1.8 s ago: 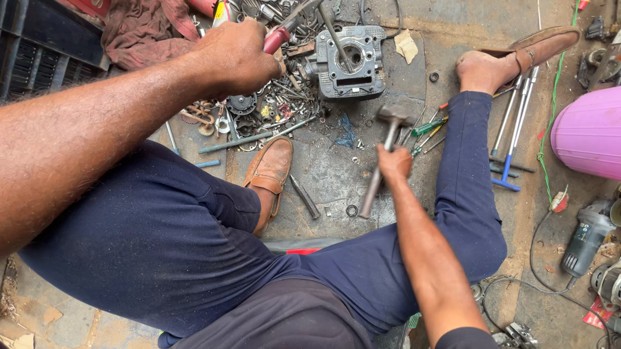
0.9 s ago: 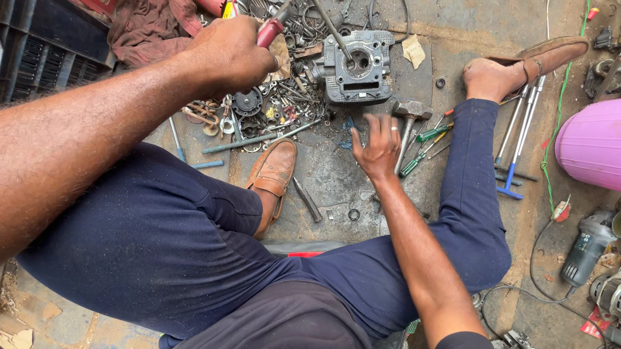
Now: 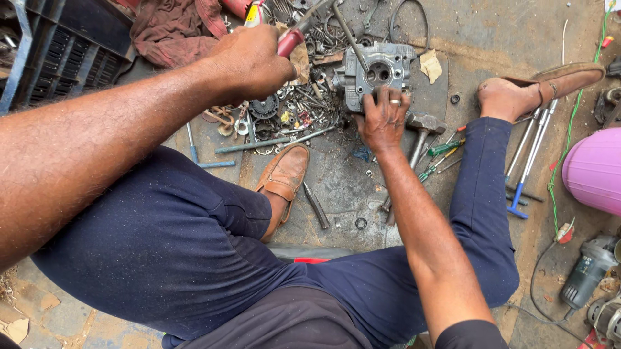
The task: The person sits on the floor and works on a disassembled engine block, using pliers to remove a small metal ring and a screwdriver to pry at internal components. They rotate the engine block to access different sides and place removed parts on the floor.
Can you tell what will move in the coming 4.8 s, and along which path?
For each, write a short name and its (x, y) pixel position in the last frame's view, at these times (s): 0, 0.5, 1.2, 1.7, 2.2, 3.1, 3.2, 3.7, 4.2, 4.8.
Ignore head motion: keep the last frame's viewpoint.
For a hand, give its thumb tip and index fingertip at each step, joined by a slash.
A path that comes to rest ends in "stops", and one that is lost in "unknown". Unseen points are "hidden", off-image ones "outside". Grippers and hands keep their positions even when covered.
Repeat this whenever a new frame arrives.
grey engine block (cylinder head): (376, 76) (362, 82) (379, 73) (392, 92) (400, 94) stops
left hand: (289, 72)/(271, 63) (284, 67)/(263, 72) (288, 68)/(266, 68) (292, 73)/(268, 73) (288, 80)/(268, 81) (287, 79)/(276, 65) (286, 78)/(275, 64) (286, 76)/(277, 60) (286, 78)/(276, 60) (284, 79)/(271, 64)
right hand: (355, 117)/(366, 101) (358, 108)/(379, 96) (374, 92)/(393, 83) (380, 128)/(398, 118) (387, 129)/(400, 120) stops

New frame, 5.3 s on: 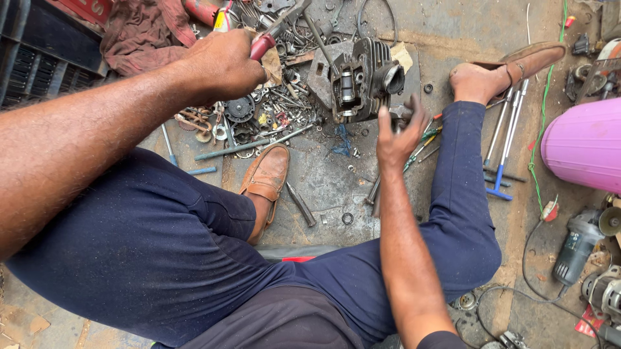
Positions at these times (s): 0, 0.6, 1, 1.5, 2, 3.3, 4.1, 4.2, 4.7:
grey engine block (cylinder head): (365, 81) (364, 95) (360, 101) (360, 100) (357, 101) (334, 117) stops
left hand: (260, 72)/(248, 52) (253, 70)/(240, 56) (259, 69)/(242, 56) (262, 71)/(245, 57) (266, 70)/(245, 60) (266, 74)/(245, 58) (267, 78)/(243, 60) stops
right hand: (383, 106)/(416, 93) (385, 117)/(408, 103) (379, 131)/(399, 114) (376, 132)/(401, 112) (376, 131)/(400, 112) (337, 145)/(354, 122) (353, 119)/(361, 99) (356, 122)/(363, 102) (354, 183)/(356, 157)

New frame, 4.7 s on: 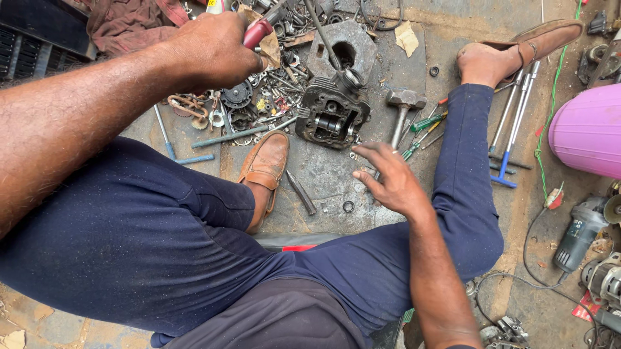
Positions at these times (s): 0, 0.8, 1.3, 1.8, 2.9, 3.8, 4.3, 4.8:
red-handled pliers: (266, 21) (276, 30) (284, 28) (282, 28) (278, 25) stops
left hand: (262, 65)/(236, 51) (253, 68)/(240, 68) (258, 67)/(243, 68) (254, 66)/(240, 74) (249, 67)/(245, 71) (253, 63)/(242, 58) (253, 63)/(246, 52) (261, 58)/(237, 62)
right hand: (354, 175)/(356, 148) (337, 182)/(341, 158) (336, 182)/(340, 157) stops

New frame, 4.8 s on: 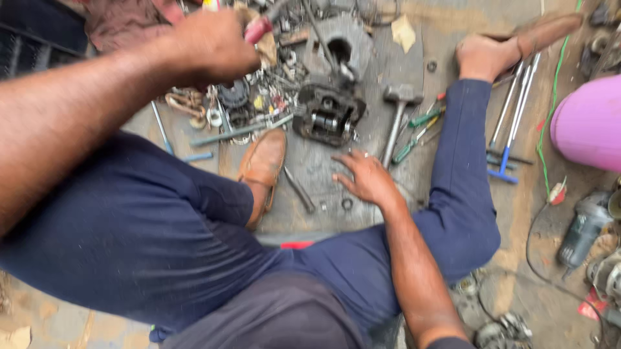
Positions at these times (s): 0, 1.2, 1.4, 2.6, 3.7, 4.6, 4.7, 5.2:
grey engine block (cylinder head): (328, 109) (328, 109) (328, 109) (330, 108) (327, 103) (346, 83) stops
left hand: (255, 55)/(232, 60) (251, 59)/(239, 35) (249, 62)/(236, 31) (245, 62)/(230, 42) (239, 57)/(228, 41) (244, 59)/(234, 40) stops
right hand: (334, 178)/(334, 155) (333, 178)/(335, 157) (333, 179)/(335, 157) (338, 137)/(369, 111) (334, 128)/(355, 120) (367, 111)/(369, 108) (369, 107)/(371, 103) (360, 108)/(368, 108)

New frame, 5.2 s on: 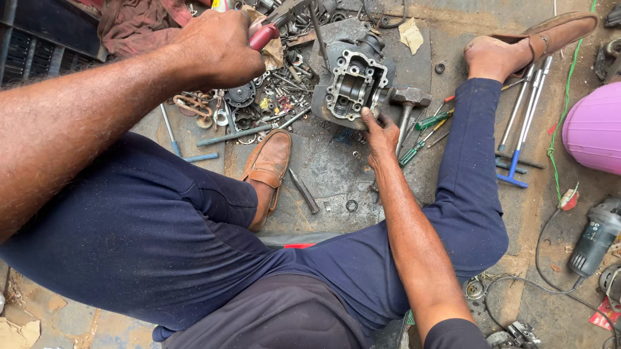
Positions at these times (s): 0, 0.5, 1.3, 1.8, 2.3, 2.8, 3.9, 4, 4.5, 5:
right hand: (365, 111)/(373, 112) (350, 127)/(377, 114) (348, 126)/(376, 114) (349, 123)/(378, 110) (349, 122)/(378, 110) (366, 113)/(376, 107) (371, 111)/(372, 109) (371, 110)/(373, 108) (377, 116)/(382, 110) (381, 117)/(391, 102)

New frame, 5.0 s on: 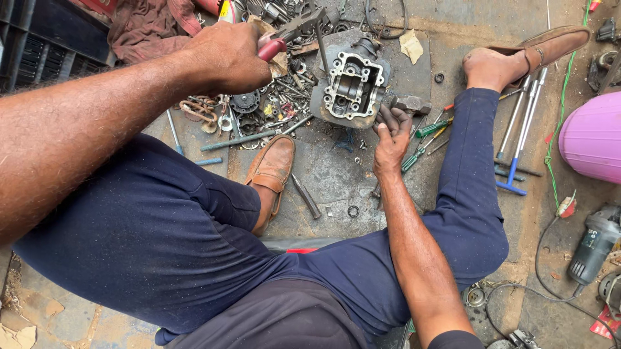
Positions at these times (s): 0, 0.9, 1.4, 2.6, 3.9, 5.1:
red-handled pliers: (282, 39) (281, 41) (281, 42) (272, 30) (275, 35) (280, 36)
grey engine block (cylinder head): (350, 85) (350, 85) (353, 83) (348, 102) (372, 74) (364, 69)
left hand: (268, 65)/(247, 52) (262, 69)/(243, 56) (263, 70)/(243, 58) (249, 69)/(239, 51) (250, 70)/(239, 61) (258, 68)/(246, 55)
right hand: (382, 126)/(392, 111) (344, 133)/(376, 106) (341, 137)/(351, 93) (367, 110)/(365, 100) (435, 80)/(421, 77) (412, 92)/(416, 89)

